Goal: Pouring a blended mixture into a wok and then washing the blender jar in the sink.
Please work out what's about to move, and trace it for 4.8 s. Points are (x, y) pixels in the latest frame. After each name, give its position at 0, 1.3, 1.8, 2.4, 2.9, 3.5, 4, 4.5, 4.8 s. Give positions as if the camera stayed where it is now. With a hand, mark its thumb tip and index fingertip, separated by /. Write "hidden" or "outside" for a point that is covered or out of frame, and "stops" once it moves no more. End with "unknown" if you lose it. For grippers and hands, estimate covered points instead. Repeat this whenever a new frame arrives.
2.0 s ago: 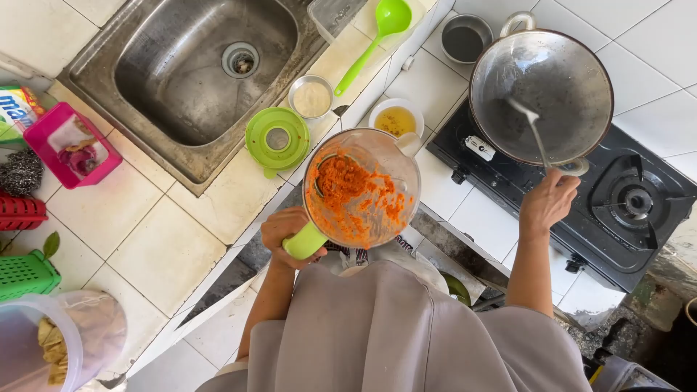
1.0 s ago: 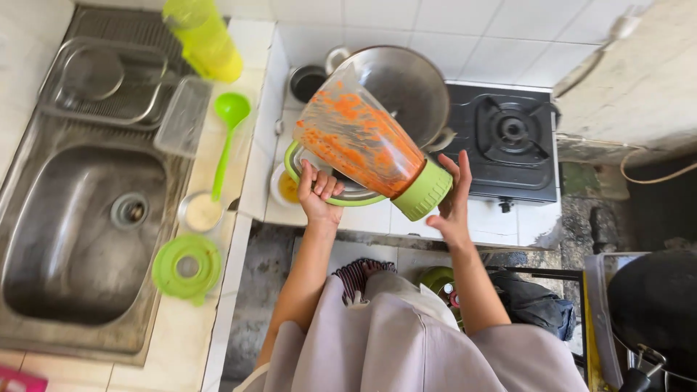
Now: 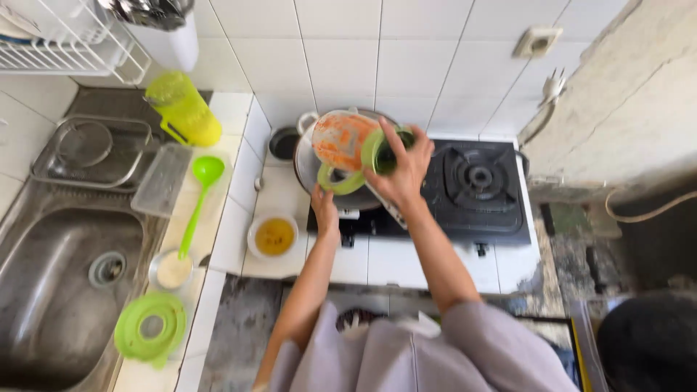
clear blender jar with green base and handle: (357, 147) (306, 153) (305, 155) (310, 149) (299, 134) (308, 136) (317, 133) (318, 149) (321, 140)
long-handled metal spatula: (363, 152) (373, 192) (385, 182) (387, 185) (366, 184) (377, 194) (379, 198) (385, 203) (373, 186)
left hand: (333, 185)/(317, 182) (318, 172)/(311, 182) (313, 173)/(307, 184) (320, 167)/(310, 170) (309, 154)/(303, 165) (318, 158)/(310, 167) (327, 156)/(318, 163) (326, 164)/(317, 168) (326, 160)/(320, 163)
right hand: (366, 171)/(380, 121) (389, 223)/(388, 213) (407, 220)/(405, 212) (407, 223)/(405, 215) (383, 208)/(381, 202) (394, 212)/(396, 205) (394, 219)/(396, 212) (400, 228)/(402, 217) (381, 210)/(386, 207)

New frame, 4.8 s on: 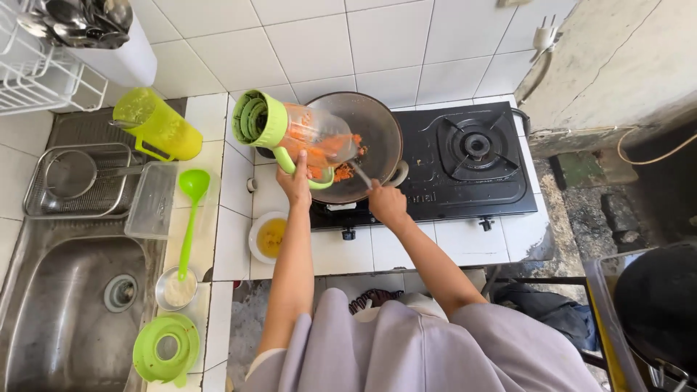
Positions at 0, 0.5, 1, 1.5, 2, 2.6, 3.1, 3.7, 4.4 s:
clear blender jar with green base and handle: (294, 130) (286, 116) (298, 119) (296, 132) (288, 121) (271, 107) (288, 126) (289, 121) (265, 118)
long-handled metal spatula: (357, 169) (338, 176) (366, 184) (371, 185) (369, 180) (366, 181) (345, 171) (365, 180) (332, 186)
left hand: (303, 151)/(297, 154) (296, 135)/(289, 145) (309, 136)/(302, 144) (305, 148)/(294, 149) (294, 143)/(288, 149) (284, 138)/(280, 147) (296, 146)/(290, 151) (298, 141)/(290, 147) (272, 136)/(268, 149)
right hand: (369, 193)/(374, 188) (356, 197)/(358, 190) (384, 207)/(387, 197) (390, 211)/(392, 201) (388, 206)/(391, 196) (386, 203)/(387, 194) (354, 190)/(358, 184) (381, 201)/(384, 193) (356, 218)/(356, 204)

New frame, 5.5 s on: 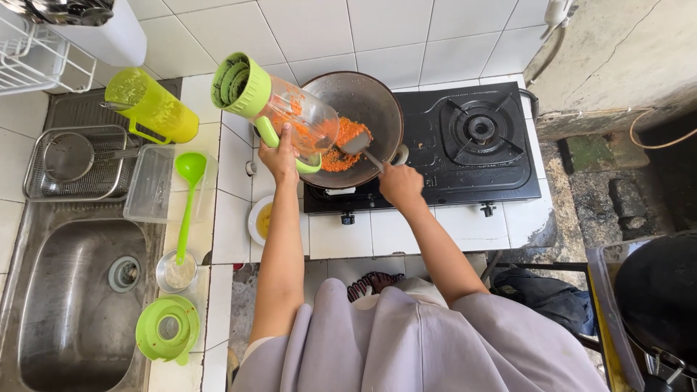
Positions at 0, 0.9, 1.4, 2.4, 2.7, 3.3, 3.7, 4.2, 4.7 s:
clear blender jar with green base and handle: (278, 105) (310, 110) (299, 113) (293, 104) (281, 100) (288, 97) (280, 94) (294, 90) (291, 92)
long-handled metal spatula: (368, 156) (370, 169) (371, 169) (368, 169) (373, 160) (368, 144) (370, 136) (367, 118) (370, 111)
left hand: (286, 124)/(280, 136) (324, 130)/(306, 134) (314, 131)/(289, 131) (299, 129)/(295, 134) (287, 126)/(284, 136) (275, 118)/(273, 131) (263, 112)/(261, 130) (272, 104)/(269, 128) (267, 105)/(270, 122)
right hand: (383, 178)/(386, 171) (389, 196)/(392, 182) (390, 199)/(393, 184) (389, 198)/(395, 187) (402, 194)/(410, 192) (409, 166)/(395, 157) (419, 158)/(403, 150) (407, 135)/(391, 127) (412, 132)/(405, 125)

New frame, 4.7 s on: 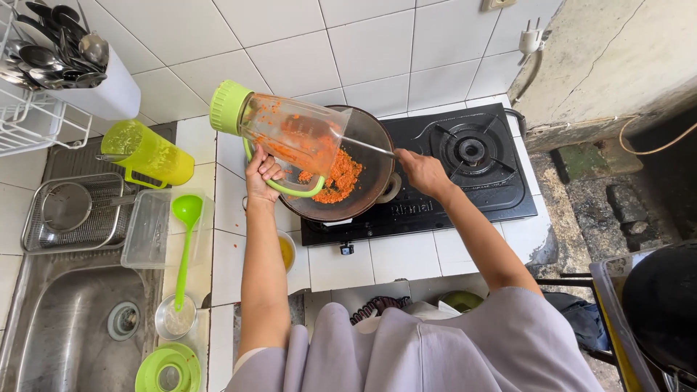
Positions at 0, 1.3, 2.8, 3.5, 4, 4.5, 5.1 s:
clear blender jar with green base and handle: (281, 130) (284, 131) (292, 140) (300, 141) (293, 143) (272, 135) (274, 134)
long-handled metal spatula: (358, 143) (356, 144) (375, 174) (369, 179) (367, 171) (365, 166) (364, 140)
left hand: (258, 144)/(262, 160) (259, 153)/(264, 168) (273, 163)/(268, 182) (290, 168)/(280, 178) (264, 161)/(270, 179) (243, 158)/(257, 173) (248, 152)/(260, 167)
right hand: (401, 160)/(394, 154) (395, 164)/(388, 158) (415, 190)/(410, 187) (407, 186)/(401, 182) (407, 188)/(396, 179) (415, 189)/(406, 181) (414, 168)/(401, 157)

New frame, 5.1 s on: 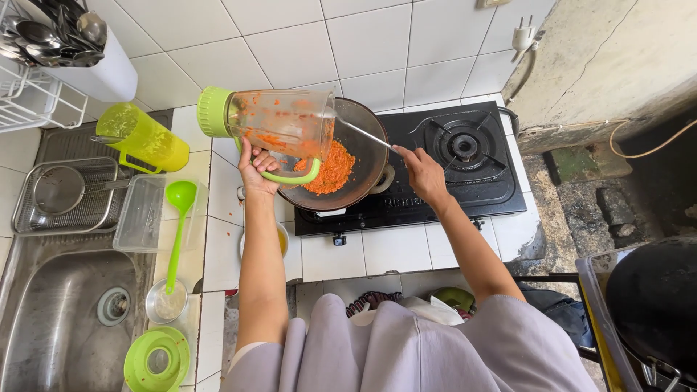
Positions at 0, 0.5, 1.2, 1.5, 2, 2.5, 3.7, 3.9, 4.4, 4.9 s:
clear blender jar with green base and handle: (269, 121) (266, 126) (274, 126) (274, 126) (276, 125) (278, 126) (269, 121) (276, 121) (276, 120) (284, 126)
long-handled metal spatula: (358, 130) (356, 148) (352, 149) (351, 136) (347, 139) (359, 137) (365, 147) (365, 140) (364, 152) (360, 150)
right hand: (407, 159)/(394, 147) (406, 169)/(397, 162) (394, 165)/(385, 158) (391, 156)/(384, 149) (387, 156)/(378, 147) (391, 153)/(383, 144) (402, 169)/(411, 172) (394, 163)/(404, 166) (403, 170)/(414, 174) (384, 168)/(394, 173)

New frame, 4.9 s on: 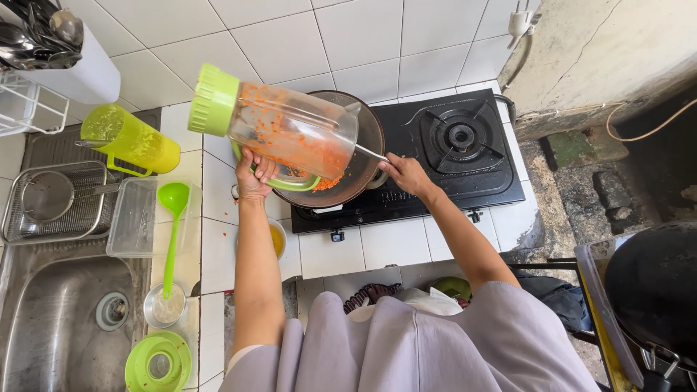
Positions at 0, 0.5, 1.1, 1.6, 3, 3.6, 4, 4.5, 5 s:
clear blender jar with green base and handle: (277, 124) (270, 125) (273, 127) (270, 122) (263, 123) (256, 119) (261, 124) (262, 131) (255, 130)
long-handled metal spatula: (355, 146) (358, 147) (364, 149) (356, 156) (364, 149) (371, 152) (359, 158) (355, 149) (352, 166)
left hand: (243, 147)/(255, 164) (235, 148)/(248, 164) (249, 152)/(253, 170) (245, 146)/(253, 165) (233, 145)/(248, 162) (234, 144)/(245, 162) (235, 150)/(247, 167) (232, 157)/(246, 173) (225, 158)/(241, 174)
right hand: (380, 164)/(390, 168) (393, 170)/(403, 176) (405, 169)/(416, 175) (394, 177)/(406, 185) (402, 171)/(421, 177) (407, 178)/(423, 187) (392, 184)/(407, 194) (391, 175)/(405, 184) (389, 188)/(404, 195)

